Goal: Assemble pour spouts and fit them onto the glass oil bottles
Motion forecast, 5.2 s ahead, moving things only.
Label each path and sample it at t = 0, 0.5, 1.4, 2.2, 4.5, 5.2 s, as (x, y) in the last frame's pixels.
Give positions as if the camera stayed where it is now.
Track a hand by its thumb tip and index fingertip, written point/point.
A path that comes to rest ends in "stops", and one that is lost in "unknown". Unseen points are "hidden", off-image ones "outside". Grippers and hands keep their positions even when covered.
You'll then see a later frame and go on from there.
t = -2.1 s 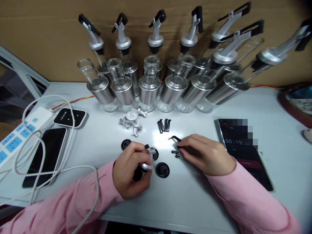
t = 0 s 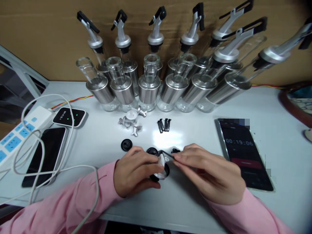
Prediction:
silver pour spout with black stopper: (160, 169) (162, 171) (161, 167) (161, 167) (163, 177) (165, 191)
black spout lever: (167, 154) (169, 152) (170, 152) (170, 150) (169, 165) (178, 173)
left hand: (160, 186)/(163, 171) (159, 188)/(164, 174) (161, 183)/(162, 170) (160, 182)/(161, 169) (160, 183)/(162, 148) (165, 211)/(166, 174)
right hand: (180, 162)/(174, 163) (178, 161)/(175, 162) (179, 166)/(179, 167) (177, 164)/(181, 168) (174, 179)/(159, 167) (173, 192)/(166, 181)

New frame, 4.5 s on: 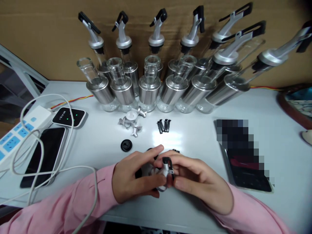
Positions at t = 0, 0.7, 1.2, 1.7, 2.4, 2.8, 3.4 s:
silver pour spout with black stopper: (163, 177) (165, 191) (164, 189) (164, 186) (167, 203) hidden hidden
black spout lever: (169, 166) (179, 174) (173, 174) (171, 171) (175, 184) hidden hidden
glass oil bottle with steel sleeve: (174, 89) (174, 89) (174, 89) (174, 89) (174, 89) (174, 89) (201, 80)
left hand: (160, 183)/(162, 148) (165, 211)/(166, 175) (163, 205)/(170, 174) (162, 200)/(164, 179) (159, 217)/(158, 198) (150, 195)/(132, 209) (152, 175)/(142, 192)
right hand: (174, 180)/(159, 168) (173, 193)/(166, 181) (172, 188)/(167, 182) (173, 182)/(163, 175) (176, 203)/(170, 193) (180, 90)/(186, 68) (243, 70)/(238, 70)

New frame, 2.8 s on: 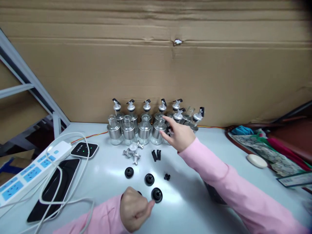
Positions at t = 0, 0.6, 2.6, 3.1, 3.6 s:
glass oil bottle with steel sleeve: (158, 130) (167, 129) hidden (180, 152) (179, 154)
black rubber stopper: (156, 195) (156, 195) (156, 195) (158, 191) (152, 182)
left hand: (151, 201)/(139, 217) (151, 194)/(144, 212) (149, 187)/(148, 170) (163, 201)/(164, 189) (151, 180)/(152, 177)
right hand: (162, 132)/(163, 121) (178, 127)/(178, 126) unknown

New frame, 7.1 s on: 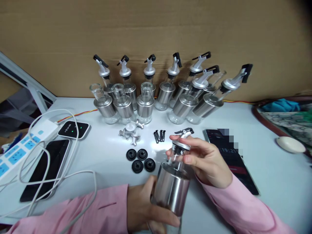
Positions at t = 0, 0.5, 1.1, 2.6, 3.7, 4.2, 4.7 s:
silver pour spout with black stopper: (181, 143) (266, 90) (175, 88) stops
black spout lever: (183, 131) hidden (181, 78) stops
glass oil bottle with steel sleeve: (171, 189) (190, 123) (164, 110) (167, 111) stops
silver pour spout: (135, 139) (135, 139) (135, 139) (161, 172) (153, 175) (152, 173) (154, 170)
left hand: outside/(176, 220) (162, 214)/(176, 192) (160, 208)/(169, 196) (162, 181)/(159, 187) (160, 181)/(158, 200) (160, 179)/(157, 200) (160, 178)/(145, 199)
right hand: (183, 157)/(179, 140) (234, 115)/(275, 79) (171, 102)/(171, 91) (163, 170)/(170, 176) (166, 162)/(169, 158) (169, 161)/(165, 161) (166, 165)/(166, 170)

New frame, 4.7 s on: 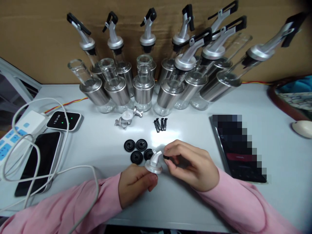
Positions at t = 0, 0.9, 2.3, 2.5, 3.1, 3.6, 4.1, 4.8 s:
silver pour spout: (154, 164) (154, 163) (156, 170) (157, 173) (177, 161) (178, 157) (165, 155) (159, 162)
small black spout cap: (166, 157) (162, 151) (166, 158) (168, 161) (191, 148) (191, 145) (180, 148) (174, 154)
black rubber stopper: (148, 154) (148, 154) (148, 154) (148, 154) (148, 154) (153, 157) (155, 164) (154, 169)
left hand: (162, 173)/(145, 193) (160, 171)/(150, 194) (163, 181)/(145, 196) (165, 188)/(154, 205) (148, 181)/(147, 185) (147, 163)/(152, 158) (148, 166)/(147, 167) (150, 170)/(149, 162)
right hand: (169, 158)/(168, 164) (165, 152)/(158, 149) (167, 155)/(155, 150) (167, 159)/(150, 163) (189, 145)/(174, 151) (192, 142)/(176, 147) (178, 143)/(164, 146) (174, 152)/(159, 154)

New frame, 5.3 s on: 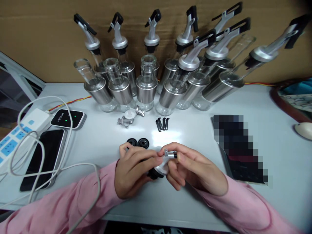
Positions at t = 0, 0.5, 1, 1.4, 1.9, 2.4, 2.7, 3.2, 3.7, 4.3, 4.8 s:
silver pour spout: (164, 162) (161, 163) (159, 163) (155, 165) (153, 178) (153, 183) (154, 185) (158, 179) (159, 179) (159, 182) (160, 187)
small black spout cap: (175, 155) (173, 154) (170, 154) (163, 166) (154, 182) (154, 192) (155, 199) (160, 193) (160, 191) (161, 198) (162, 210)
black rubber stopper: (156, 172) (154, 172) (152, 171) (147, 167) (149, 168) (151, 172) (151, 172) (157, 167) (158, 167) (157, 170) (158, 176)
left hand: (152, 174)/(162, 161) (152, 173)/(159, 160) (152, 172)/(157, 158) (145, 179)/(156, 151) (147, 170)/(151, 161) (146, 170)/(148, 164) (154, 198)/(152, 165) (159, 180)/(155, 154) (159, 177)/(155, 155) (157, 183)/(155, 159) (158, 191)/(155, 168)
right hand: (175, 153)/(160, 155) (172, 152)/(159, 153) (171, 151)/(157, 154) (160, 157)/(160, 170) (155, 179)/(157, 164) (154, 182)/(155, 164) (156, 184)/(154, 166) (161, 180)/(158, 160) (158, 186)/(159, 160) (156, 184)/(157, 163) (164, 196)/(158, 170)

